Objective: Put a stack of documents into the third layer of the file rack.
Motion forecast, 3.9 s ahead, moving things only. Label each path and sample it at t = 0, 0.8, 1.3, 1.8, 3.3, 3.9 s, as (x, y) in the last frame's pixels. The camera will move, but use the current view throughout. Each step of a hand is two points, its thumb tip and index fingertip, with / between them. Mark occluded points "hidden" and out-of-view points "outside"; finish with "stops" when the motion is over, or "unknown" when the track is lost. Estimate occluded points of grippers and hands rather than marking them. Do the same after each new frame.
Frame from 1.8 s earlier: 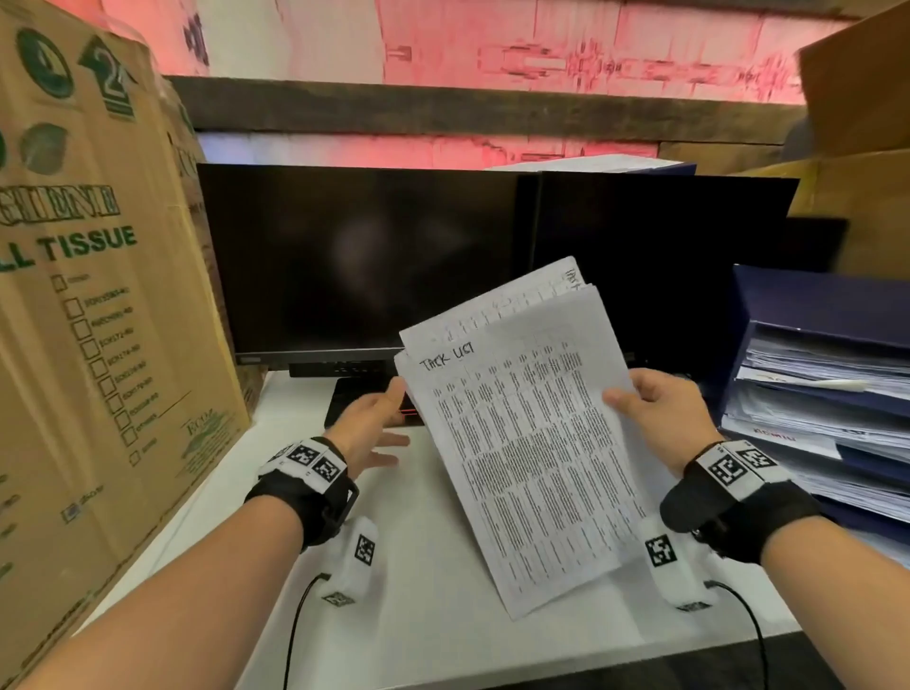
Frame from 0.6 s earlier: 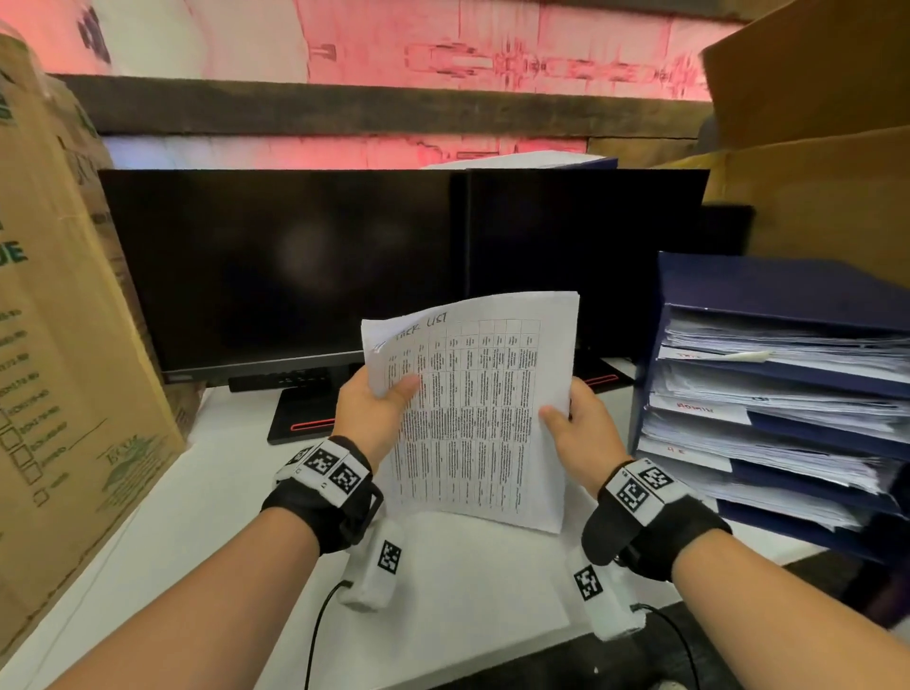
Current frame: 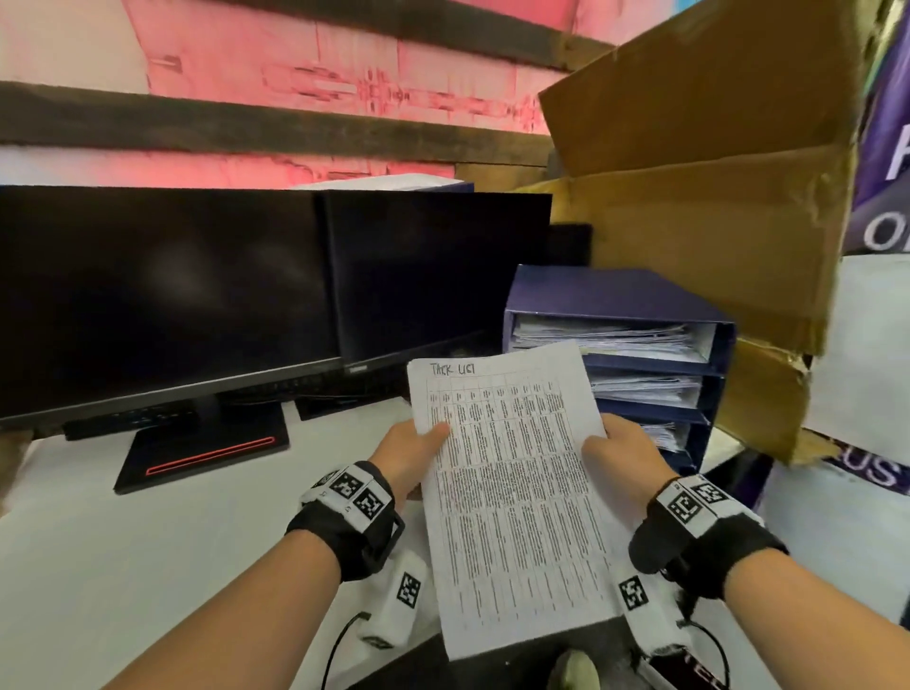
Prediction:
stack of Task List documents: (515, 495) (612, 375) (613, 334) (601, 337) (537, 407) (546, 415)
left hand: (446, 422)/(460, 429) (531, 328)/(527, 346) (554, 339)/(547, 340) (549, 340)/(539, 340) (436, 389)/(453, 394) (455, 377)/(463, 373)
right hand: (591, 448)/(561, 438) (700, 404)/(690, 407) (709, 324)/(692, 323) (681, 368)/(688, 336) (648, 346)/(648, 343) (703, 367)/(681, 370)

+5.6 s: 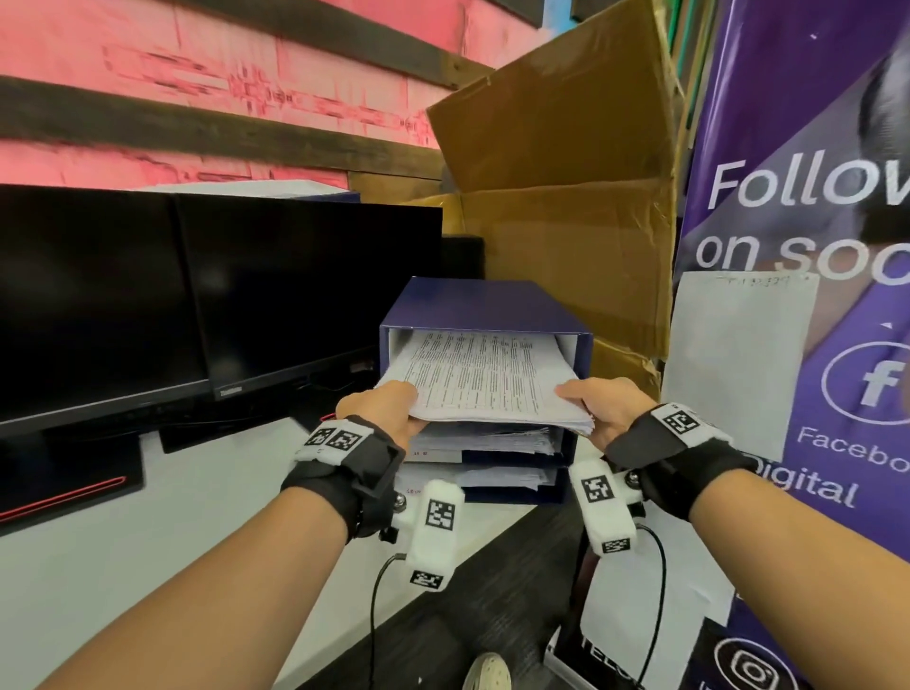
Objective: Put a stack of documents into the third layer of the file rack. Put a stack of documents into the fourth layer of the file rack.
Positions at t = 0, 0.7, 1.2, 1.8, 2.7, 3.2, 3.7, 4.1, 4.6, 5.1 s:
stack of Task List documents: (483, 378) (483, 429) (409, 529) (259, 444) (196, 452) (169, 458) (196, 486) (167, 427) (196, 466) (214, 463)
left hand: (415, 398)/(414, 393) (421, 439)/(428, 429) (327, 543)/(335, 518) (208, 445)/(168, 414) (134, 378)/(28, 339) (79, 365)/(67, 363) (106, 408)/(54, 389) (72, 385)/(39, 365) (78, 421)/(74, 409) (114, 443)/(100, 435)
right hand: (554, 397)/(551, 398) (550, 432)/(546, 434) (481, 540)/(469, 511) (328, 415)/(342, 380) (279, 386)/(315, 301) (254, 365)/(272, 301) (267, 405)/(282, 362) (247, 379)/(238, 339) (282, 421)/(280, 380) (281, 455)/(283, 410)

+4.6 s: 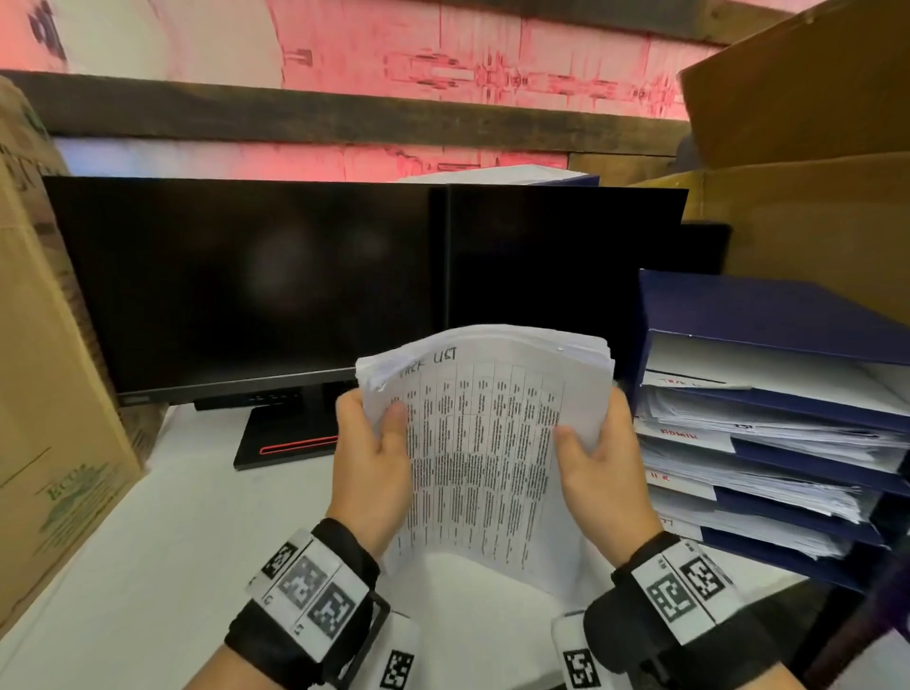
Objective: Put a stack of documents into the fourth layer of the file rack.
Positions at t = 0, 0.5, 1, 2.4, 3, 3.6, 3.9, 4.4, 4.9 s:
stack of Task List documents: (483, 455) (486, 452) (485, 456) (753, 550) (805, 504) (809, 437) (808, 410) (811, 380) (772, 364)
left hand: (397, 395)/(394, 384) (411, 417)/(400, 406) (408, 421)/(394, 397) (645, 512)/(656, 490) (684, 475)/(700, 468) (681, 387)/(683, 390) (696, 384)/(701, 398) (710, 371)/(690, 361) (715, 400)/(718, 379)
right hand: (556, 424)/(565, 383) (543, 456)/(548, 411) (551, 454)/(570, 406) (906, 590)/(869, 539) outside outside outside outside (905, 384)/(876, 371)

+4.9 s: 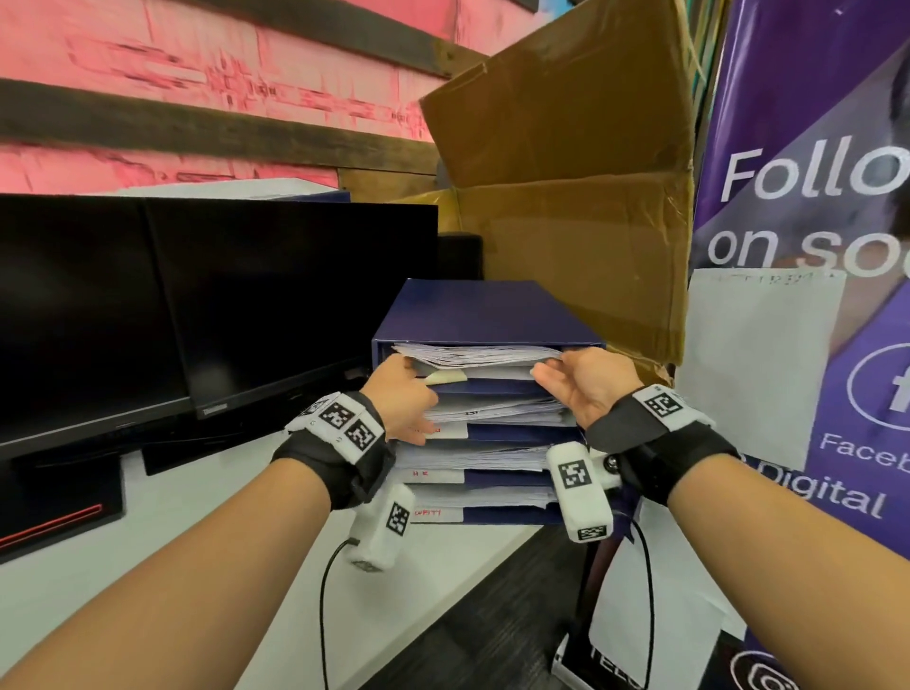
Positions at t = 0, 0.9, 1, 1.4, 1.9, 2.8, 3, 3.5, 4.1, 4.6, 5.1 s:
left hand: (434, 396)/(436, 376) (405, 393)/(406, 371) (413, 403)/(401, 370) (411, 389)/(399, 373) (415, 393)/(410, 383) (412, 424)/(420, 418) (418, 422)/(423, 417) (401, 421)/(421, 409) (398, 417)/(414, 412) (404, 413)/(415, 401) (416, 420)/(412, 419)
right hand: (560, 358)/(546, 351) (560, 359)/(556, 353) (561, 361)/(559, 353) (563, 369)/(563, 359) (555, 375)/(568, 357) (554, 415)/(538, 401) (552, 423)/(535, 398) (553, 424)/(546, 414) (563, 422)/(548, 420) (561, 418)/(548, 417) (567, 440)/(560, 434)

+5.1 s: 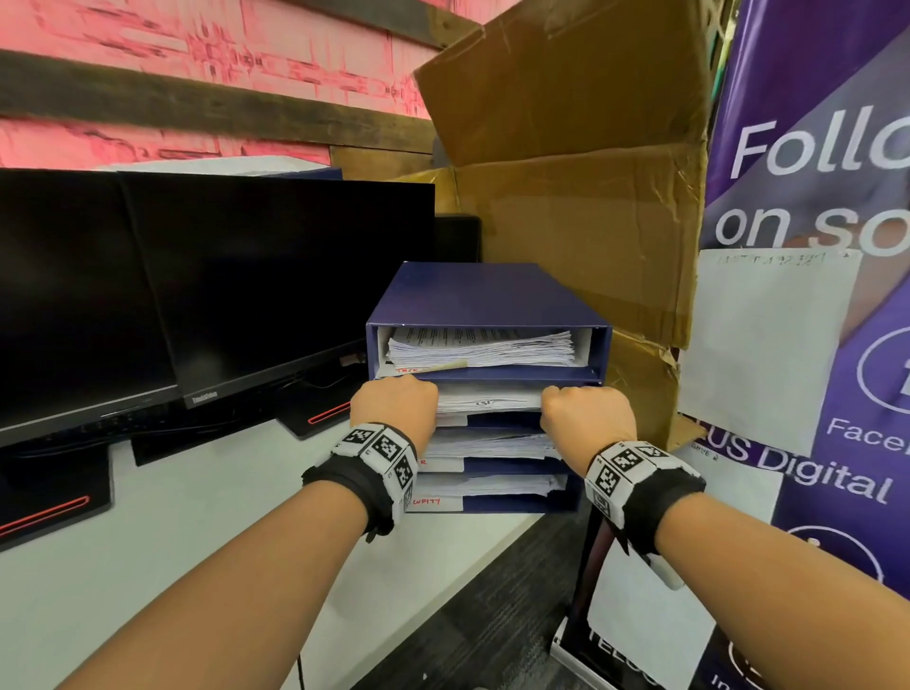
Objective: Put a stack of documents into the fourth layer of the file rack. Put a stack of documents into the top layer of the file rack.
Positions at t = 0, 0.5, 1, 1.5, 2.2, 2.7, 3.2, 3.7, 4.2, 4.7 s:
stack of Admin documents: (488, 398) (489, 421) (485, 460) (462, 511) (388, 590) (194, 435) (169, 449) (130, 498) (126, 507) (149, 479)
left hand: (413, 407)/(410, 406) (373, 441)/(382, 443) (377, 501)/(362, 491) (318, 571)/(285, 585) (299, 562)/(300, 501) (87, 369)/(81, 379) (79, 356)/(31, 346) (26, 368)/(13, 364) (12, 368)/outside (40, 385)/outside
right hand: (570, 427)/(563, 421) (583, 404)/(590, 433) (544, 452)/(577, 430) (534, 524)/(524, 496) (488, 514)/(463, 464) (284, 400)/(258, 360) (240, 387)/(257, 329) (232, 336)/(218, 324) (225, 368)/(255, 308) (237, 394)/(257, 347)

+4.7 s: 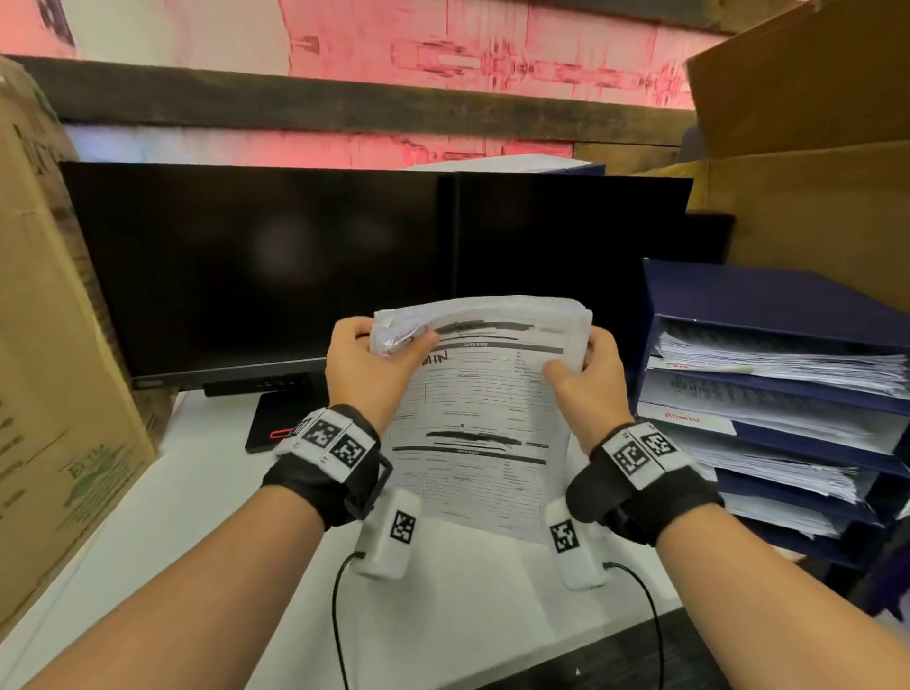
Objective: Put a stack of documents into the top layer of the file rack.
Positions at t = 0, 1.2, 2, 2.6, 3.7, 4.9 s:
stack of Admin documents: (481, 413) (474, 413) (479, 412) (482, 403) (522, 426) (462, 498)
left hand: (433, 328)/(387, 317) (411, 322)/(378, 306) (412, 344)/(416, 331) (409, 368)/(409, 360) (446, 409)/(441, 392) (595, 426)/(602, 431)
right hand: (544, 360)/(561, 323) (542, 355)/(551, 328) (548, 367)/(548, 335) (549, 387)/(549, 355) (608, 429)/(597, 392) (758, 474)/(731, 421)

